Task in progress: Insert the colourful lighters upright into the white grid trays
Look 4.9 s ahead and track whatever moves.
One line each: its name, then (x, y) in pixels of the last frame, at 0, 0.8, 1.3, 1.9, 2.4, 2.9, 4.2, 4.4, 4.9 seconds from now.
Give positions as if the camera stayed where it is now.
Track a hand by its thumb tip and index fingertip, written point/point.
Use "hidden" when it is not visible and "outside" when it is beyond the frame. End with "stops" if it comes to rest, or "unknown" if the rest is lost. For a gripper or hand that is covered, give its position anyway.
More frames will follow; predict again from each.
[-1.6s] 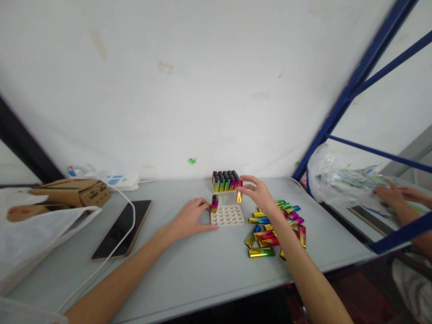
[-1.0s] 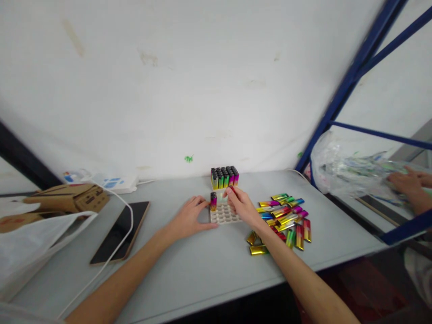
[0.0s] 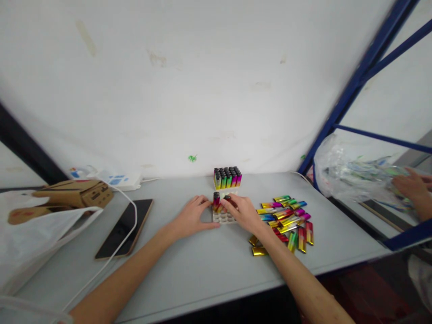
magenta and gold lighter: hidden (270, 205) (256, 189) (239, 196) (236, 198) (221, 211) (217, 210) stops
right hand: (221, 201)/(226, 209) (267, 203)/(263, 200) (254, 188)/(253, 188) (231, 192)/(236, 204) (229, 196)/(232, 205) (217, 213)/(220, 213) (245, 180)/(244, 185) (235, 186)/(234, 192) (234, 191)/(240, 203)

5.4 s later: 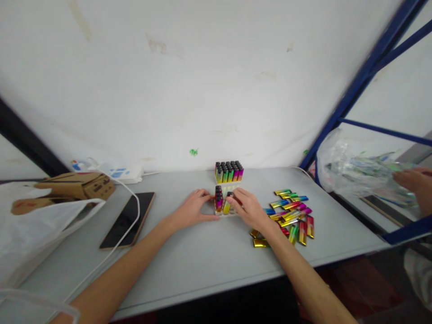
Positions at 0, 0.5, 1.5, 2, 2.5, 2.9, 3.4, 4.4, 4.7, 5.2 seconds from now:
silver and gold lighter: (228, 203) (222, 206) (218, 209) stops
green and gold lighter: hidden hidden (276, 180) (248, 177) (246, 186) (241, 189) (226, 192) stops
right hand: (227, 199)/(233, 207) (218, 213)/(224, 212) (273, 181)/(271, 181) (243, 172)/(242, 181) (243, 179)/(244, 194) (240, 177)/(231, 188) (223, 193)/(226, 191) (285, 204)/(284, 192) (274, 203)/(272, 193) (280, 206)/(276, 203)

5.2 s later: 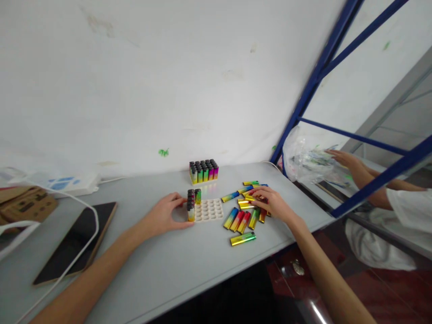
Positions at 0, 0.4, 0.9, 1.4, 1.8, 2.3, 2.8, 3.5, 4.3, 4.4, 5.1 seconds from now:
silver and gold lighter: (253, 199) (240, 176) (211, 182) (215, 190) (210, 196) (200, 201) stops
green and gold lighter: hidden hidden hidden hidden hidden hidden hidden (235, 168) (214, 188) (214, 188) (202, 202)
right hand: (253, 200)/(250, 198) (237, 174)/(237, 174) (209, 179)/(207, 189) (210, 185)/(217, 195) (205, 188)/(210, 195) (198, 203)/(203, 204) (234, 183)/(231, 183) (232, 166)/(232, 167) (207, 184)/(214, 196) (209, 186)/(214, 196) (200, 198)/(211, 205)

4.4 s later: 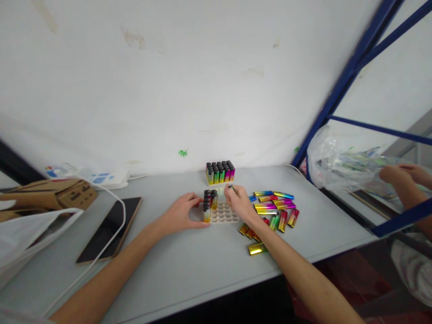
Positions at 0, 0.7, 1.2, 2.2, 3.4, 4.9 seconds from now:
green and gold lighter: (231, 190) (218, 203) (215, 204) (215, 205) (215, 205) hidden
blue and gold lighter: hidden hidden hidden (245, 179) (232, 189) (214, 208)
right hand: (225, 187)/(230, 198) (216, 199)/(227, 207) (211, 210)/(222, 213) (243, 178)/(244, 181) (226, 189)/(228, 196) (267, 246)/(261, 240)

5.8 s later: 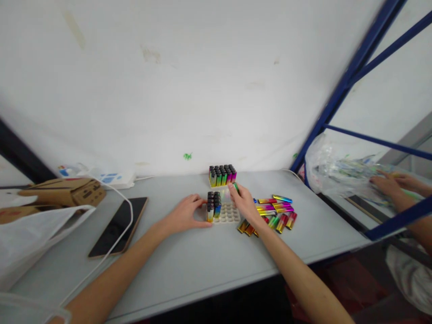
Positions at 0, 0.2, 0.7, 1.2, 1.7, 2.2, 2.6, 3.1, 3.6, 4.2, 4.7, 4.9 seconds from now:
green and gold lighter: (242, 200) (239, 192) (234, 201) (221, 213) (220, 212) stops
blue and gold lighter: (249, 202) (249, 202) (249, 202) (249, 202) (249, 202) (249, 202) (245, 200) (237, 183) (241, 188) (233, 198) (227, 197) (228, 197)

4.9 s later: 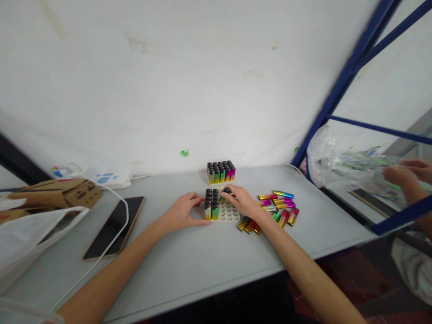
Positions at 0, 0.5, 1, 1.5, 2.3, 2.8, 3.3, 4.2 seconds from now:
red and gold lighter: (267, 196) (267, 196) (267, 197) (251, 179) (241, 190) (230, 198) (225, 199) (222, 200)
silver and gold lighter: (269, 209) (269, 209) (269, 209) (269, 209) (269, 209) (269, 209) (269, 209) (258, 203)
right hand: (220, 193)/(223, 197) (220, 204)/(222, 202) (265, 196)/(262, 193) (252, 176)/(249, 179) (233, 187)/(241, 197) (227, 192)/(233, 200) (222, 202)/(225, 202) (259, 202)/(259, 203)

